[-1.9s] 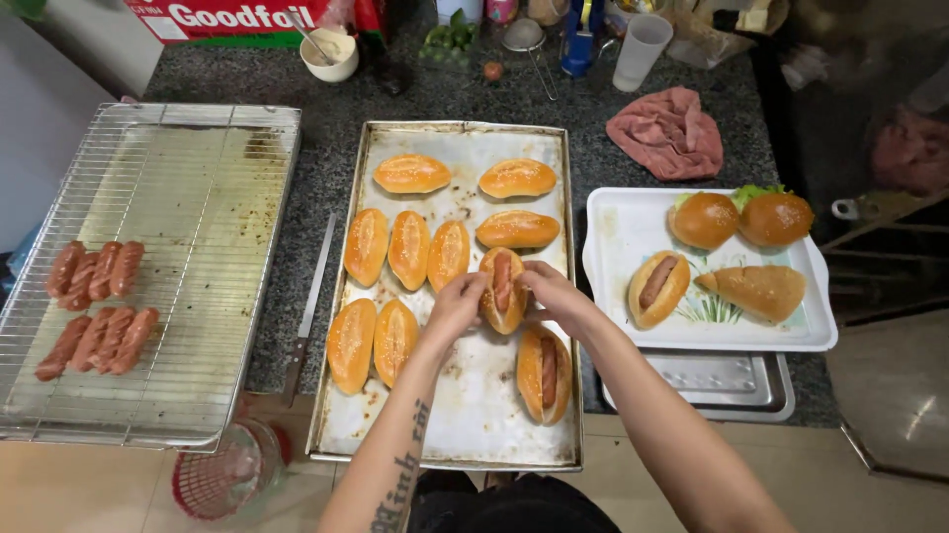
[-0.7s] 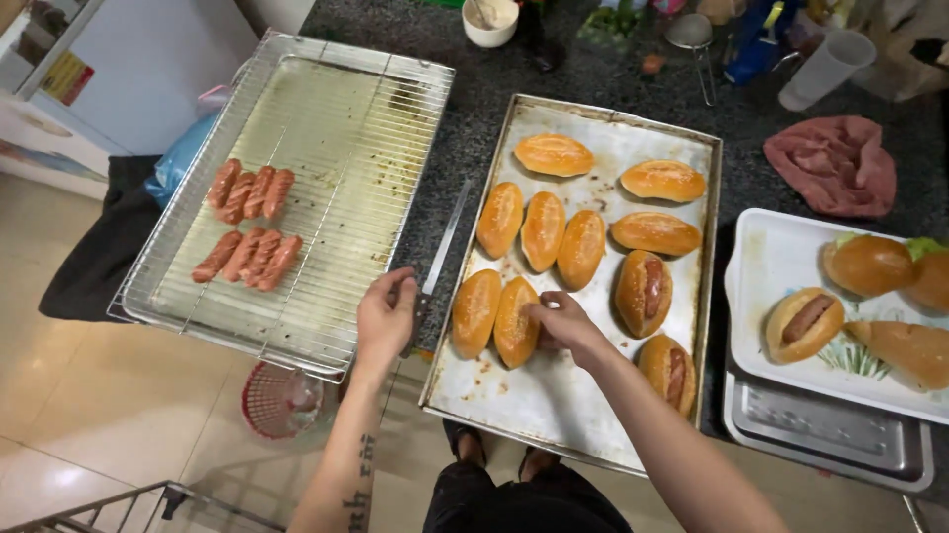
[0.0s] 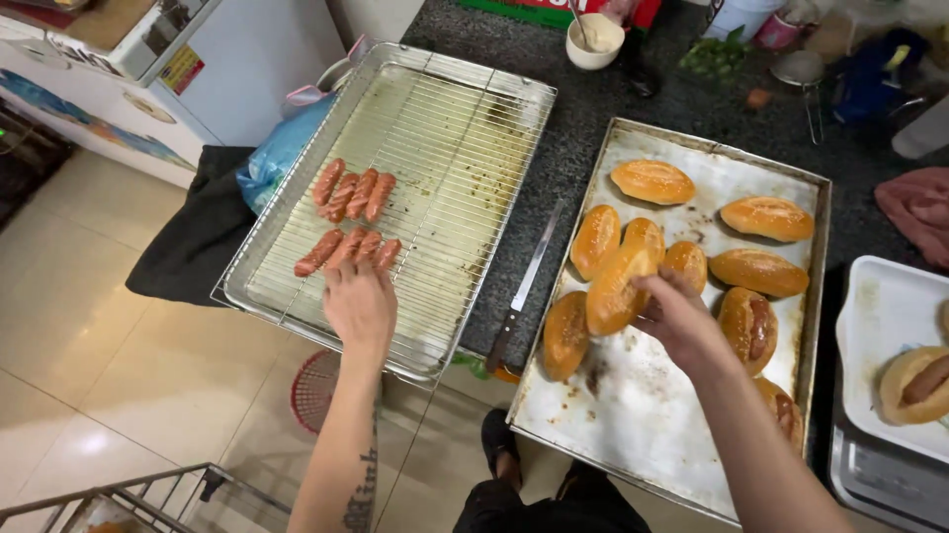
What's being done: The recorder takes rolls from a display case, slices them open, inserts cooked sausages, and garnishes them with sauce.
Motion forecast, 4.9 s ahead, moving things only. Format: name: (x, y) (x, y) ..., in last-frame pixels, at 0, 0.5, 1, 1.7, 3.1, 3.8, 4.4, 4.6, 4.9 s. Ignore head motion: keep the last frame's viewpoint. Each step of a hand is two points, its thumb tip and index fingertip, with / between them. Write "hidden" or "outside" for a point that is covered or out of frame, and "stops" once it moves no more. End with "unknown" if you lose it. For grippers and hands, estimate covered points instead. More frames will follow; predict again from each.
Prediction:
golden sesame roll: (620, 289) (548, 280) (596, 303) (684, 338) (720, 416) stops
golden sesame roll: (565, 335) (565, 335) (565, 335) (565, 335) (565, 335) (565, 335) (571, 332) (576, 333) (587, 314)
scored cooked sausage: (385, 256) (375, 261) (579, 297) (698, 341) (725, 414) (732, 412) stops
scored cooked sausage: (365, 249) (365, 249) (365, 249) (365, 249) (365, 249) (365, 249) (365, 249) (373, 249) (417, 270)
left hand: (381, 271)/(367, 264) (379, 265)/(357, 250) (557, 309)/(560, 302) (668, 357)/(651, 334) (677, 389)/(673, 390) (491, 303)/(476, 290) (369, 270)/(357, 266) (360, 270)/(354, 267) (417, 293)/(408, 289)
right hand: (639, 281)/(640, 269) (568, 271)/(568, 263) (606, 299)/(604, 279) (678, 333)/(667, 306) (726, 405)/(739, 392) (617, 321)/(616, 306) (576, 316)/(590, 311) (576, 322)/(594, 309) (602, 302)/(598, 294)

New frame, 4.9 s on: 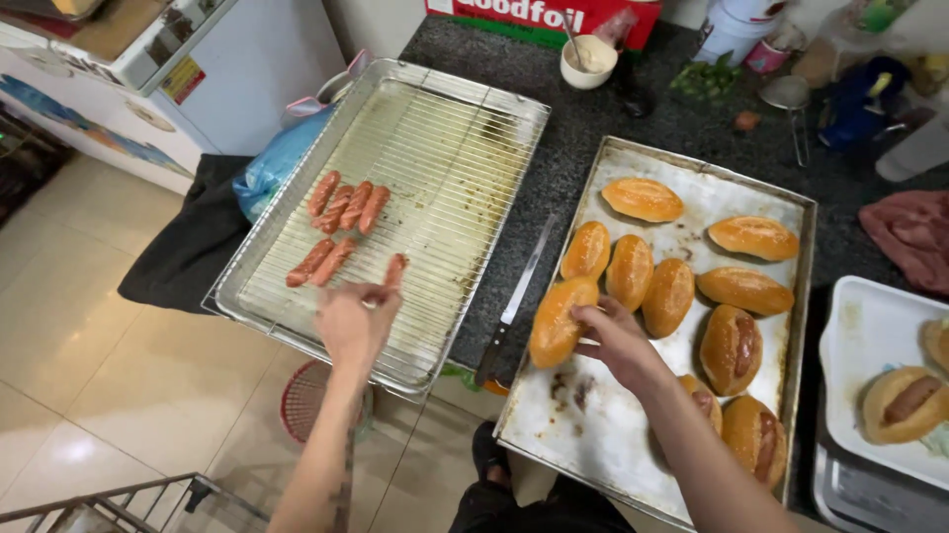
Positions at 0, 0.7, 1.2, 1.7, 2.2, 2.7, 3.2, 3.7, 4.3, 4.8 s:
golden sesame roll: (562, 321) (579, 332) (590, 336) (606, 334) (625, 373) (627, 402) stops
golden sesame roll: (667, 296) (667, 296) (667, 296) (667, 296) (667, 296) (667, 296) (658, 293) (650, 291) (540, 259) (501, 274)
scored cooked sausage: (393, 275) (583, 332) (599, 327) (611, 322) (628, 369) (633, 397) stops
scored cooked sausage: (332, 261) (332, 261) (332, 261) (332, 261) (332, 261) (332, 261) (332, 261) (332, 261) (337, 245) (399, 254)
left hand: (394, 298)/(386, 294) (558, 345)/(560, 333) (580, 350)/(567, 331) (600, 338)/(584, 318) (593, 357)/(589, 347) (592, 380)/(593, 382) (546, 334)/(543, 323) (441, 305)/(447, 297) (331, 268)/(317, 264) (396, 275)/(389, 269)
right hand: (577, 310)/(575, 302) (589, 323)/(585, 294) (593, 325)/(593, 300) (610, 318)/(604, 295) (638, 361)/(642, 336) (644, 374)/(648, 372) (670, 283)/(688, 279) (658, 271)/(654, 276) (557, 248)/(553, 249) (513, 266)/(513, 259)

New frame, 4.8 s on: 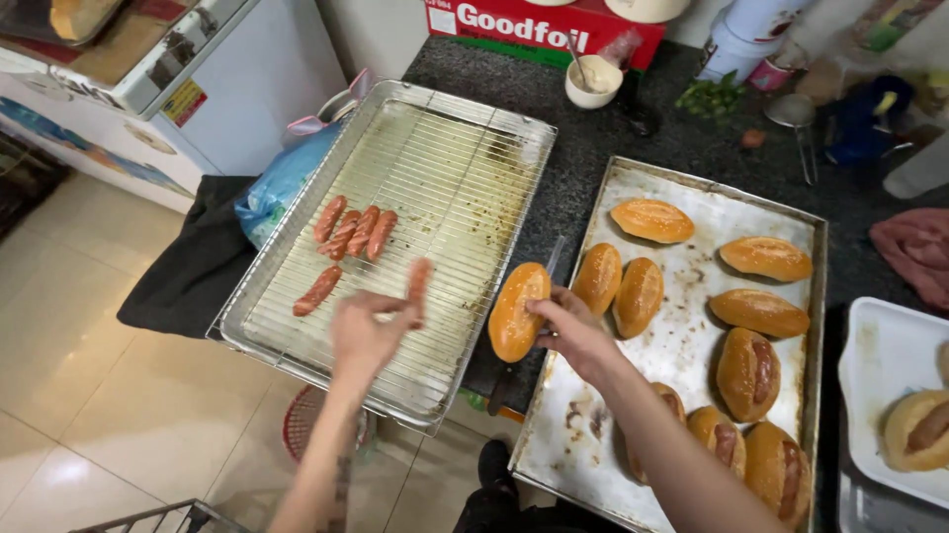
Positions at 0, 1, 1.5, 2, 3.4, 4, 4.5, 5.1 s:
golden sesame roll: (519, 311) (650, 352) (679, 360) (693, 351) (691, 358) stops
golden sesame roll: (638, 296) (638, 296) (638, 296) (638, 296) (643, 290) (496, 291) (494, 319) (632, 341)
scored cooked sausage: (417, 292) (645, 345) (673, 346) (693, 346) hidden (701, 357) stops
scored cooked sausage: (316, 290) (316, 290) (316, 290) (316, 290) (327, 281) (310, 274) (483, 310) (652, 343)
left hand: (414, 313)/(406, 306) (637, 376)/(622, 349) (671, 368)/(648, 349) (672, 330)/(659, 327) (351, 299)/(336, 282) (306, 293)/(292, 295) (469, 332)/(474, 318) (616, 359)/(601, 338)
right hand: (532, 303)/(531, 295) (656, 356)/(647, 326) (683, 358)/(677, 327) (709, 346)/(718, 336) (646, 274)/(670, 275) (512, 281)/(520, 274) (510, 312)/(514, 285) (631, 338)/(626, 303)

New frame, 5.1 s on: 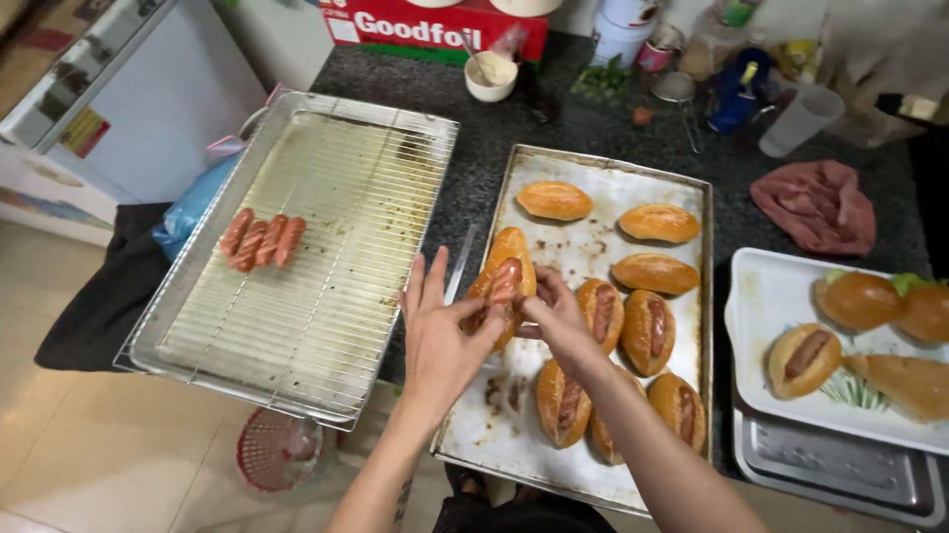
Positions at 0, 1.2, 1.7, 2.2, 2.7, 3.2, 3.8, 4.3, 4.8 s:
golden sesame roll: (503, 293) (545, 290) (547, 306) stops
golden sesame roll: (507, 246) (507, 246) (507, 246) (502, 256) (499, 240) (431, 250) (453, 278) (462, 285) (474, 302)
scored cooked sausage: (503, 287) (548, 286) (552, 304) (546, 297) stops
scored cooked sausage: (289, 241) (289, 241) (289, 241) (289, 241) (303, 231) (314, 236) (456, 273) (452, 279) (474, 293)
left hand: (499, 314)/(488, 299) (526, 290)/(519, 283) (492, 303)/(485, 291) (308, 254)/(292, 236) (304, 244)/(288, 237) (314, 247)/(304, 252) (442, 288)/(445, 278) (450, 295)/(443, 280) (433, 299)/(438, 289)
right hand: (524, 298)/(524, 269) (563, 289)/(574, 274) (538, 258)/(544, 246) (501, 246)/(537, 225) (494, 233)/(524, 220) (435, 240)/(446, 235) (467, 275)/(466, 256) (480, 286)/(482, 266) (494, 292)/(508, 277)

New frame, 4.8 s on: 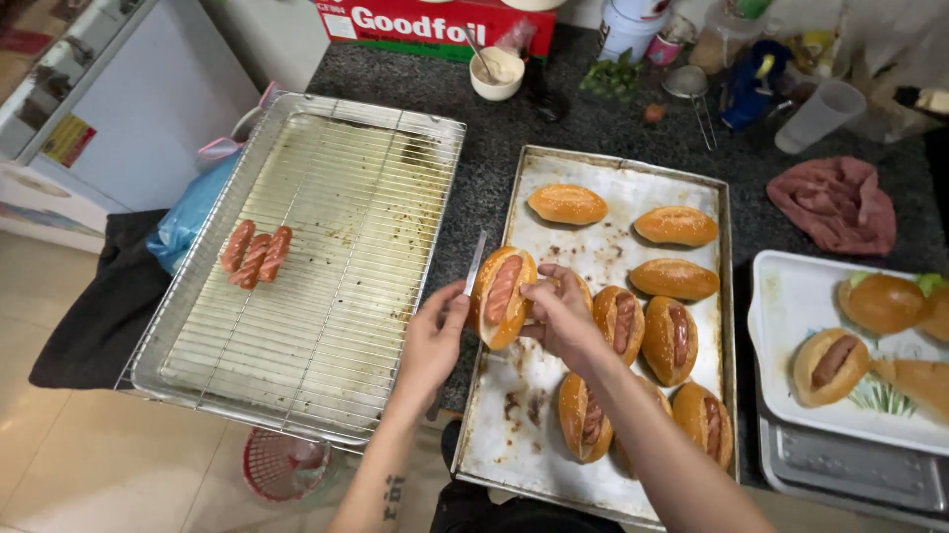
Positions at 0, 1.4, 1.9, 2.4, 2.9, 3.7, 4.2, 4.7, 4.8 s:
golden sesame roll: (503, 298) (556, 377) stops
scored cooked sausage: (503, 289) (534, 371) stops
clear piping bag of mayonnaise: hidden outside outside outside (948, 70) outside outside outside outside
left hand: (464, 298)/(467, 286) (702, 421)/(683, 371) outside outside outside/(925, 75) outside outside outside outside
right hand: (526, 288)/(537, 270) (824, 438)/(816, 421) outside outside outside outside outside outside outside

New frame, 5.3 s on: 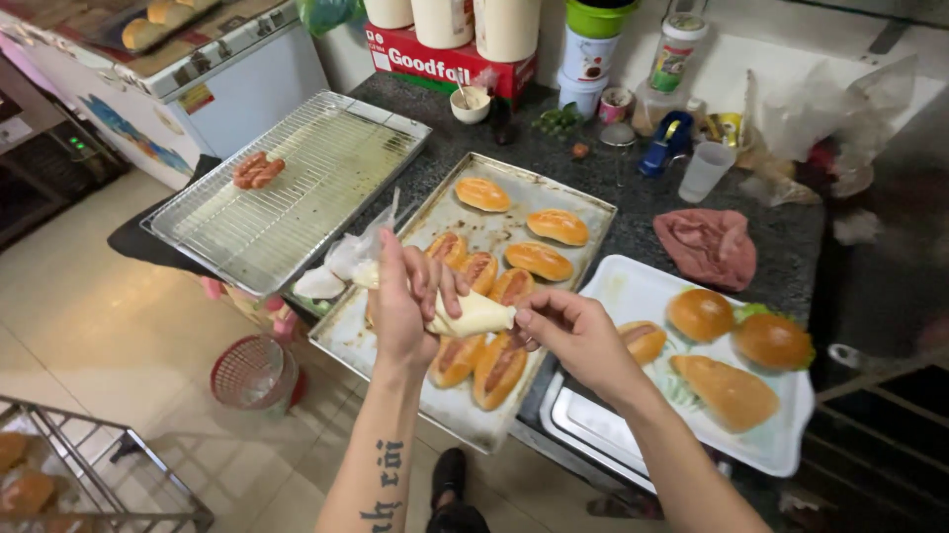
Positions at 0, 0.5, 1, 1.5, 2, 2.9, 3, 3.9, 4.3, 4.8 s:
clear piping bag of mayonnaise: (460, 311) (357, 233) (358, 206) (380, 213) (391, 223) (358, 245) (370, 251) (414, 256) (423, 270) (405, 294)
left hand: (379, 234)/(414, 291) (317, 190)/(347, 207) (339, 171)/(350, 206) (396, 197)/(407, 232) (411, 213)/(422, 229) (370, 230)/(392, 255) (392, 242)/(403, 266) (437, 247)/(448, 251) (449, 273)/(447, 272) (432, 292)/(436, 286)
right hand: (523, 317)/(516, 321) (440, 245)/(438, 250) (444, 252)/(444, 255) (499, 250)/(495, 257) (502, 252)/(497, 261) (492, 249)/(486, 258) (494, 252)/(487, 261) (523, 266)/(516, 276) (524, 267)/(517, 277) (535, 277)/(529, 285)

